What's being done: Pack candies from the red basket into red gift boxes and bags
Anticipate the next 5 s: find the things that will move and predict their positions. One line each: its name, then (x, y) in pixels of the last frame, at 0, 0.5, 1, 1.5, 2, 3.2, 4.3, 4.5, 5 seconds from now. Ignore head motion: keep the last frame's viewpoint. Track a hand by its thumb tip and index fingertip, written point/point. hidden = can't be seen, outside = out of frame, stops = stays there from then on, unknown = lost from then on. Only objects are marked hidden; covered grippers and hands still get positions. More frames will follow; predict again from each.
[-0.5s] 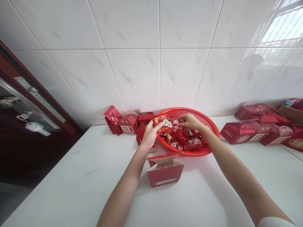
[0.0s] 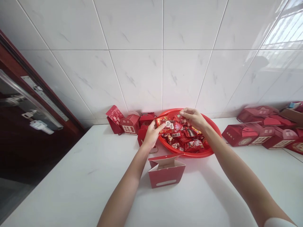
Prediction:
red gift bag with window: (166, 173) (166, 173) (166, 173) (166, 173) (166, 173) (166, 173) (168, 174) (168, 175) (164, 185)
red and gold snack packets: (163, 124) (163, 123) (160, 128) (128, 158) (140, 182) (154, 159) (170, 153) (170, 153) (173, 159)
small red and white wrapped candy: (179, 116) (169, 125) (168, 127) (171, 157) (165, 158) hidden hidden hidden hidden
left hand: (167, 123)/(164, 119) (168, 124)/(165, 119) (161, 126)/(161, 121) (128, 158)/(135, 154) (145, 189)/(158, 180) (157, 160)/(166, 146) (159, 164)/(168, 160) (161, 161)/(167, 160) (153, 178)/(166, 162)
right hand: (180, 114)/(182, 114) (169, 129)/(170, 124) (171, 127)/(170, 125) (174, 154)/(170, 155) (169, 153)/(166, 152) (164, 164)/(161, 151) (179, 150)/(175, 149) (179, 150)/(177, 149) (177, 157)/(173, 160)

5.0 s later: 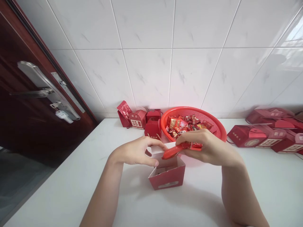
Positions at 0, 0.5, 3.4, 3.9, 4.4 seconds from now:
red gift bag with window: (167, 173) (166, 177) (160, 182) (161, 181) (162, 180)
red and gold snack packets: (177, 149) (163, 161) hidden hidden hidden
left hand: (158, 165)/(170, 153) (153, 167)/(172, 155) (147, 166)/(166, 150) (150, 169)/(167, 150) (154, 168)/(167, 152)
right hand: (181, 148)/(177, 150) (176, 155)/(169, 160) (159, 172)/(159, 174) (158, 174)/(153, 172) unknown

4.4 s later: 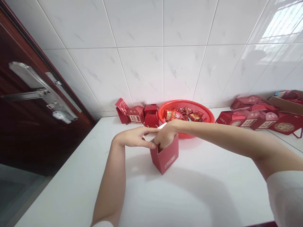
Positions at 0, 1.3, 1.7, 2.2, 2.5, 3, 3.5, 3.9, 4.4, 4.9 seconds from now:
red gift bag with window: (165, 154) (168, 146) (165, 141) (163, 141) (161, 135) (163, 138) (164, 135) (164, 132) stops
left hand: (157, 148)/(167, 136) (161, 138)/(167, 132) (157, 129)/(161, 116) (159, 129)/(158, 119) (156, 121)/(157, 120) (156, 116)/(156, 115) (155, 118)/(156, 117) (156, 114)/(156, 112) (157, 113)/(158, 116) (158, 113)/(158, 117)

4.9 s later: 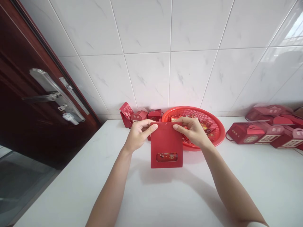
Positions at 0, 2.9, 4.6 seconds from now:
red gift bag with window: (167, 146) outside (299, 135)
red floral gift bag with gold characters: (126, 115) (126, 115) (117, 116)
left hand: (159, 124)/(160, 127) (121, 126)/(123, 130) (109, 108)/(108, 106)
right hand: (173, 125)/(174, 129) outside outside

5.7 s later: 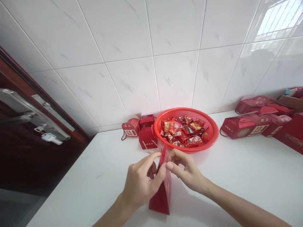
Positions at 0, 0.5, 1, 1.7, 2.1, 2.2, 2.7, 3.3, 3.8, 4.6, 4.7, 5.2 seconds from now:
red floral gift bag with gold characters: (162, 186) (172, 168) (170, 164) stops
yellow and red candy packet: hidden hidden hidden hidden hidden hidden (173, 136) (173, 122) (171, 120) (169, 120) (170, 121) (177, 137)
red patterned wrapped candy: hidden hidden hidden hidden hidden hidden hidden hidden hidden (184, 117) (183, 116) (174, 116)
left hand: (163, 165)/(166, 158) (168, 167)/(173, 155) (159, 151)/(165, 154) (160, 128)/(163, 133) (176, 131)/(178, 133) (177, 133)/(178, 133) (177, 129)/(176, 125) (172, 122)/(172, 122) (169, 120)/(170, 123) (166, 120)/(166, 123) (167, 121)/(167, 123) (175, 132)/(176, 129)
right hand: (165, 164)/(170, 168) (171, 156)/(179, 161) (172, 146)/(175, 151) (192, 124)/(193, 124) (187, 127)/(195, 124) (185, 120)/(194, 121) (170, 119)/(178, 127) (175, 118)/(178, 122) (181, 112)/(181, 117) (187, 121)/(187, 119) (186, 119)/(186, 117) (176, 119)/(173, 118)

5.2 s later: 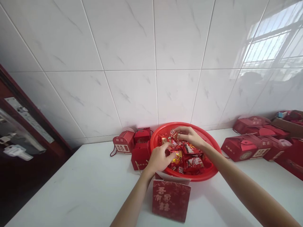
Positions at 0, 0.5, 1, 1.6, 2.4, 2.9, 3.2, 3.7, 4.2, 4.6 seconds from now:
red patterned wrapped candy: (174, 133) (175, 139) (171, 138) (169, 141) (170, 142) (167, 142) (165, 143) (166, 142) (165, 141) (164, 140)
dark red candy with white label: hidden hidden hidden hidden (189, 135) (184, 130) (175, 134) (175, 136) (173, 137) (172, 137)
left hand: (175, 152)/(175, 147) (173, 144)/(173, 141) (175, 143)/(176, 143) (176, 146)/(176, 143) (176, 145)/(174, 143) (174, 144)/(169, 137) (174, 145)/(169, 136) (175, 144)/(171, 138) (172, 143)/(171, 137) (171, 140)/(169, 138)
right hand: (177, 137)/(172, 135) (177, 143)/(169, 139) (175, 142)/(172, 134) (174, 145)/(171, 138) (191, 140)/(189, 138) (187, 129)/(186, 129) (179, 132)/(177, 131) (179, 136)/(178, 135) (180, 140)/(176, 142) (185, 135)/(181, 129)

